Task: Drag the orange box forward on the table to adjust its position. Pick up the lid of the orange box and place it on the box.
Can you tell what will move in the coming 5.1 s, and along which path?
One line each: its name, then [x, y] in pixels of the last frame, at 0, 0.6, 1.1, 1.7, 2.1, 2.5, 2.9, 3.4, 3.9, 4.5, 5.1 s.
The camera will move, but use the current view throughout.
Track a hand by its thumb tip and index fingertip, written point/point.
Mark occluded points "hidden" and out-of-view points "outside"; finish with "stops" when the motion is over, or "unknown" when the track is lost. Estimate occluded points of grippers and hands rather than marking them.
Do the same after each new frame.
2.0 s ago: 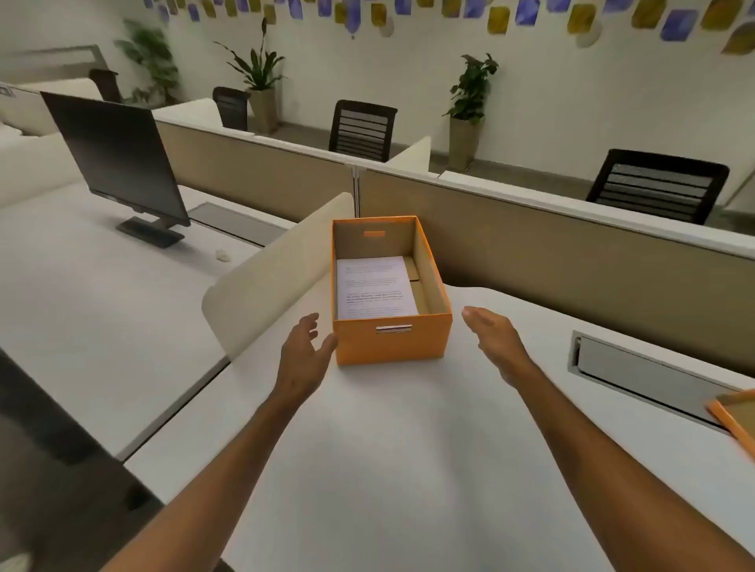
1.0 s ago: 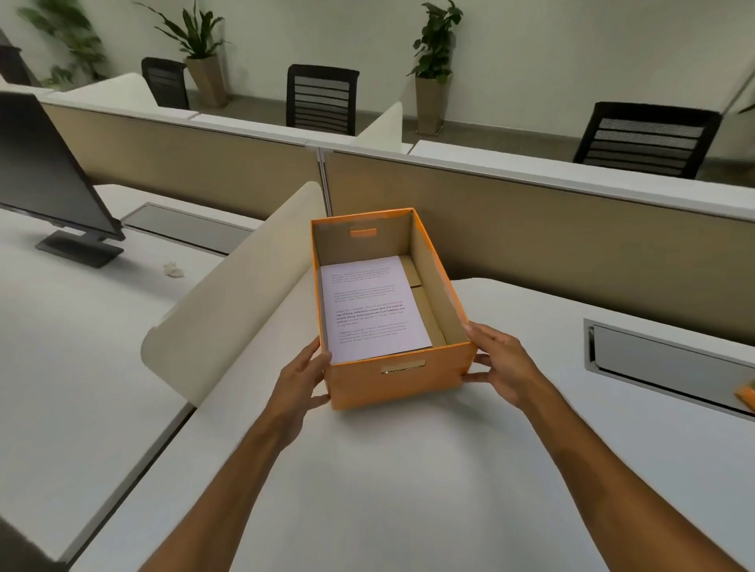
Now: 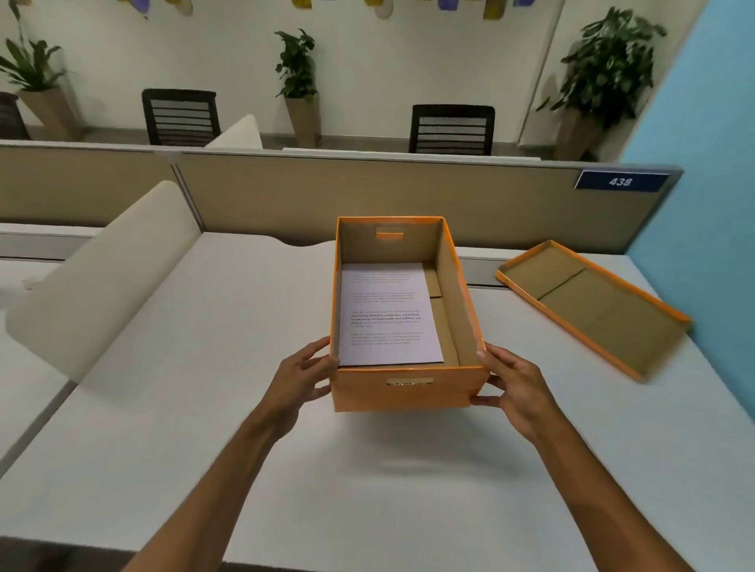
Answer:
orange cardboard box: [405, 316] [422, 400] [417, 399] [397, 387] stops
orange box lid: [593, 307] [593, 307] [593, 307] [593, 307] [593, 307] [593, 307] [593, 307] [583, 303] [589, 293] [596, 275] [581, 239]
left hand: [339, 355]/[336, 335] [344, 457]/[341, 428] [337, 462]/[336, 434] [373, 449]/[352, 404] [523, 412]/[508, 369] [617, 359]/[596, 331] [629, 358]/[598, 357] [618, 348]/[616, 352] [630, 324]/[615, 324] [657, 294]/[636, 296] [566, 309]/[534, 316]
right hand: [479, 353]/[475, 342] [509, 475]/[507, 458] [503, 482]/[501, 467] [538, 473]/[539, 456] [620, 434]/[615, 419] [684, 387]/[677, 381] [677, 373]/[674, 371] [654, 362]/[653, 364] [674, 342]/[684, 334] [656, 327]/[665, 309] [718, 295]/[727, 278]

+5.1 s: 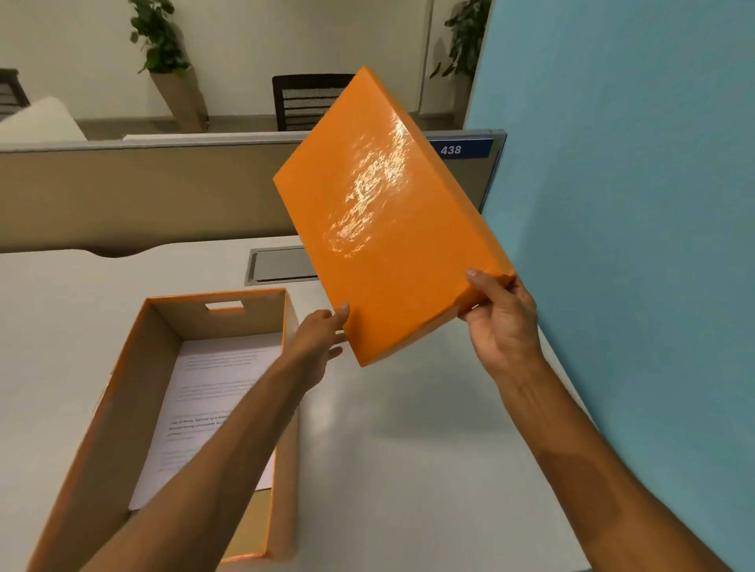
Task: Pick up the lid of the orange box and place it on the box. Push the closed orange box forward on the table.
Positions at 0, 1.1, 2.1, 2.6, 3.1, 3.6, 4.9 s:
orange cardboard box: [183, 425] [183, 425] [183, 425] [183, 425] [183, 425] [183, 425] [214, 467]
orange box lid: [387, 218] [204, 373] [205, 398] [221, 393] [235, 404] [236, 411] [212, 400]
left hand: [347, 303]/[334, 311] [50, 460]/[62, 453] [55, 504]/[74, 484] [88, 425]/[100, 411] [118, 312]/[133, 329] [130, 312]/[145, 325] [66, 479]/[75, 440]
right hand: [465, 273]/[480, 252] [241, 466]/[265, 454] [249, 507]/[276, 483] [255, 410]/[283, 375] [264, 303]/[282, 282] [265, 304]/[283, 283] [234, 459]/[269, 418]

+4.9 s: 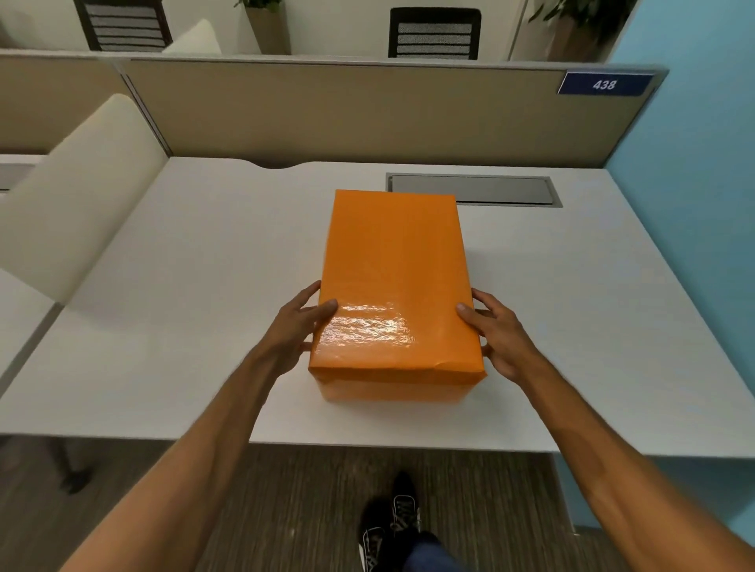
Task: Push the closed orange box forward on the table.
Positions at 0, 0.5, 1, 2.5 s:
orange cardboard box: [395, 330] [382, 311] [331, 285] [226, 236]
orange box lid: [396, 278] [382, 255] [319, 227] [159, 157]
left hand: [337, 299]/[322, 281] [319, 279]/[305, 263] [254, 258]/[241, 245] [98, 170]/[104, 164]
right hand: [458, 304]/[464, 288] [448, 277]/[454, 261] [388, 243]/[393, 227] [195, 172]/[219, 166]

